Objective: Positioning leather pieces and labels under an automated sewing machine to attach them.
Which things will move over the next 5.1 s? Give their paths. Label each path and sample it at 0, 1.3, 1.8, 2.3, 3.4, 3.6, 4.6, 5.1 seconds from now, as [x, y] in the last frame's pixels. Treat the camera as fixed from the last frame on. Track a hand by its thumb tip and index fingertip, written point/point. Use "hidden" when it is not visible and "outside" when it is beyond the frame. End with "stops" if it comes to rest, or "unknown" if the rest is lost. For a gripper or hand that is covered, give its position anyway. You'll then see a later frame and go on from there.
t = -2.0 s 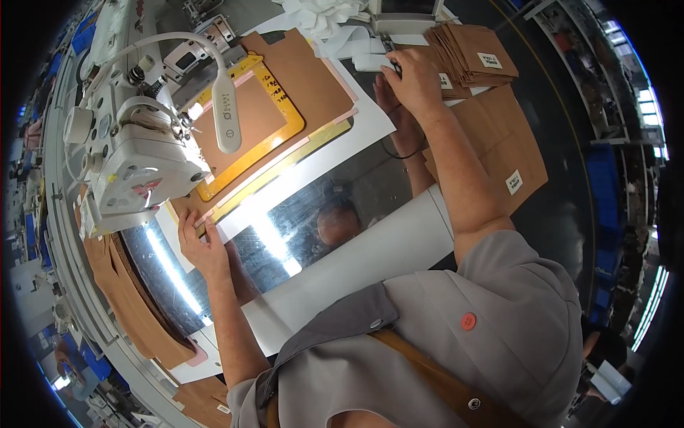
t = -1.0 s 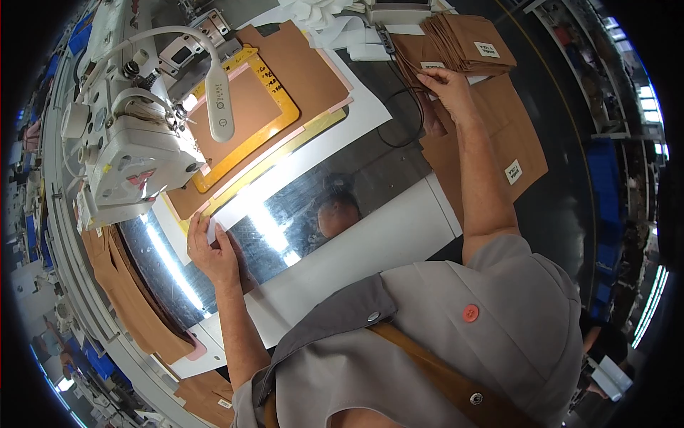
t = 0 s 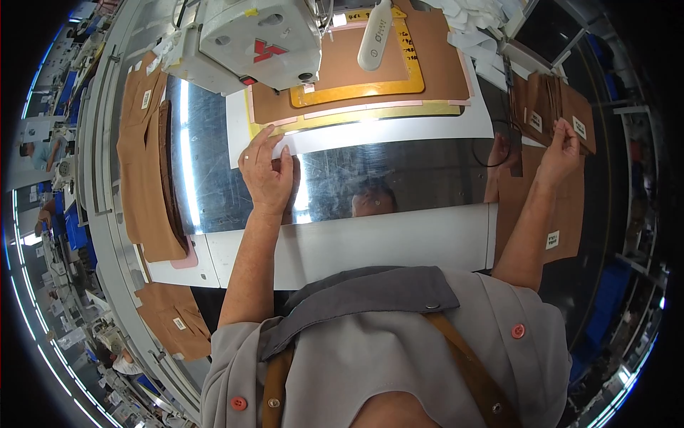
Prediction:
small stack of brown pocket pieces: [529, 108] [529, 108] [529, 108] [529, 108] [526, 100] [528, 98] [606, 108] [570, 108]
brown pocket piece with white label: [533, 108] [533, 108] [533, 108] [533, 108] [533, 102] [534, 100] [609, 110] [575, 110]
left hand: [283, 152]/[279, 137] [342, 106]/[312, 91] [331, 89]/[329, 75] [344, 132]/[344, 121] [325, 152]/[325, 144] [324, 153]/[325, 145] [330, 155]/[332, 149] [333, 158]/[334, 151]
right hand: [559, 122]/[559, 119] [514, 120]/[518, 118] [515, 120]/[518, 118] [520, 122]/[521, 118] [503, 116]/[512, 113] [517, 108]/[521, 108] [593, 100]/[595, 99] [550, 112]/[556, 110]

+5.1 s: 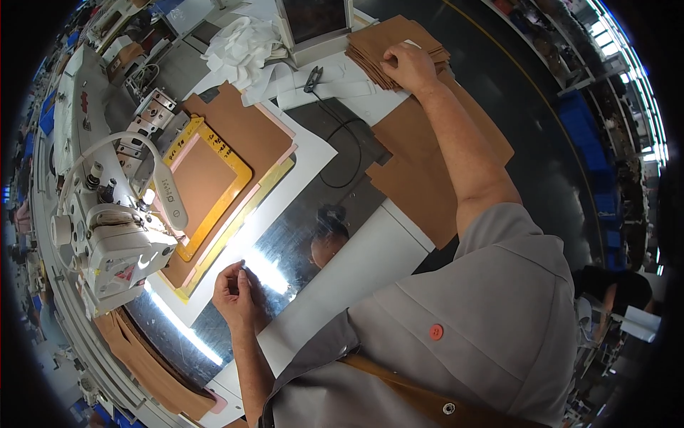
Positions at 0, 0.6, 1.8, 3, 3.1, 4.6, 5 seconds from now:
brown pocket piece with white label: [398, 42] [395, 41] [257, 227] [248, 238] [247, 234] [195, 210] [189, 210]
left hand: [242, 272]/[240, 265] [240, 273]/[239, 266] [235, 255]/[232, 244] [207, 237]/[209, 233] [205, 235]/[207, 231] [233, 243]/[203, 230] [237, 240]/[202, 227]
right hand: [382, 66]/[387, 58] [391, 66]/[393, 62] [224, 209]/[234, 204] [211, 233]/[212, 225] [206, 233]/[208, 224] [163, 206]/[165, 203] [162, 203]/[163, 201]

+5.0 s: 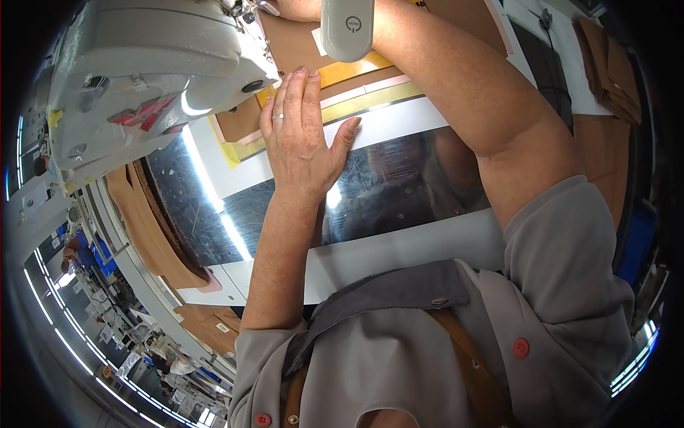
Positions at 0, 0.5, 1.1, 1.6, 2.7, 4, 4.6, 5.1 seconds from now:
brown pocket piece with white label: [306, 43] [301, 43] [289, 49] [289, 53] [295, 53] [313, 53] [322, 44] [328, 41]
left hand: [359, 117]/[312, 74] [353, 117]/[308, 78] [347, 115]/[304, 72] [349, 112]/[304, 71] [344, 113]/[303, 72] [341, 119]/[295, 77] [309, 122]/[284, 100] [323, 100]/[289, 81]
right hand: [259, 19]/[260, 18] [264, 13]/[263, 10] [264, 8]/[261, 5] [264, 10]/[259, 7] [258, 11]/[248, 8] [269, 24]/[260, 10] [285, 33]/[272, 14] [291, 36]/[275, 12]

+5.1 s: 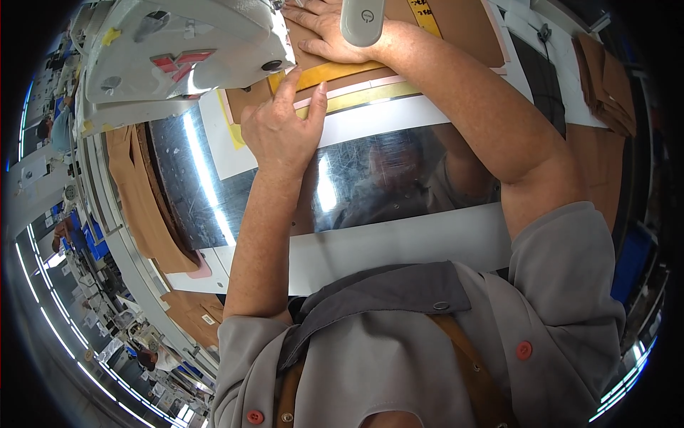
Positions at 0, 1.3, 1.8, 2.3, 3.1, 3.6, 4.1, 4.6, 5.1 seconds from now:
brown pocket piece with white label: [340, 41] [348, 39] [355, 32] [356, 30] [356, 29] [357, 30] [356, 30] [355, 23] [353, 24]
left hand: [330, 93]/[301, 73] [348, 97]/[306, 68] [347, 97]/[308, 68] [349, 95]/[312, 69] [348, 96]/[317, 68] [346, 97]/[316, 69] [346, 97]/[316, 69] [344, 92]/[313, 63] [349, 96]/[316, 61]
right hand: [306, 32]/[293, 10] [306, 40]/[294, 5] [306, 41]/[296, 10] [307, 47]/[300, 11] [308, 46]/[302, 11] [306, 47]/[300, 12] [311, 42]/[301, 11] [307, 41]/[302, 9] [309, 36]/[301, 9]

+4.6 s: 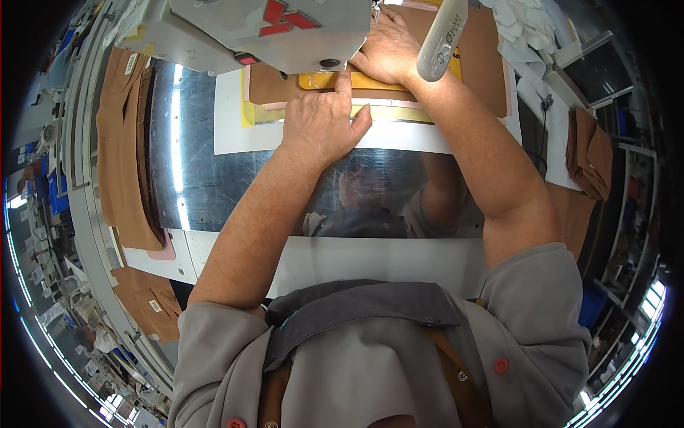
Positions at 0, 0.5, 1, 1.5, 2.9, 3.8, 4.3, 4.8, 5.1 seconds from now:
brown pocket piece with white label: [387, 49] [387, 50] [388, 55] [387, 63] [389, 92] [385, 115] [385, 120] [379, 120] [377, 119]
left hand: [361, 109]/[340, 73] [365, 113]/[344, 72] [365, 120]/[344, 77] [362, 136]/[344, 92] [361, 164]/[344, 134] [360, 197]/[348, 156] [349, 165]/[348, 142] [342, 127]/[344, 97] [355, 127]/[350, 87]
right hand: [339, 51]/[344, 19] [345, 47]/[346, 20] [344, 43]/[339, 14] [350, 51]/[343, 29] [345, 89]/[341, 56] [343, 114]/[340, 76] [344, 119]/[340, 81] [360, 135]/[357, 96] [364, 134]/[364, 96]

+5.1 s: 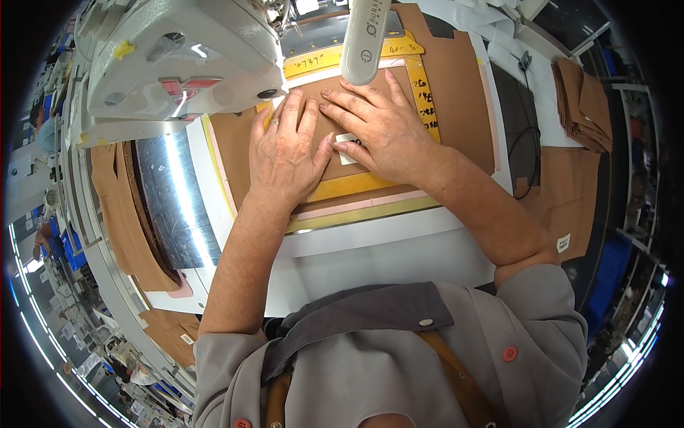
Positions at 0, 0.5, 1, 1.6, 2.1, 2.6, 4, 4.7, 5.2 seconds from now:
left hand: [327, 139]/[311, 101] [327, 136]/[314, 97] [330, 135]/[324, 95] [336, 134]/[325, 95] [336, 136]/[323, 95] [336, 135]/[322, 95] [328, 132]/[299, 95] stops
right hand: [336, 145]/[326, 106] [368, 132]/[380, 93] [352, 127]/[367, 89] [355, 131]/[355, 85] [349, 129]/[345, 82] [351, 128]/[343, 83] [350, 122]/[340, 85] [347, 126]/[339, 86] [347, 126]/[339, 84]

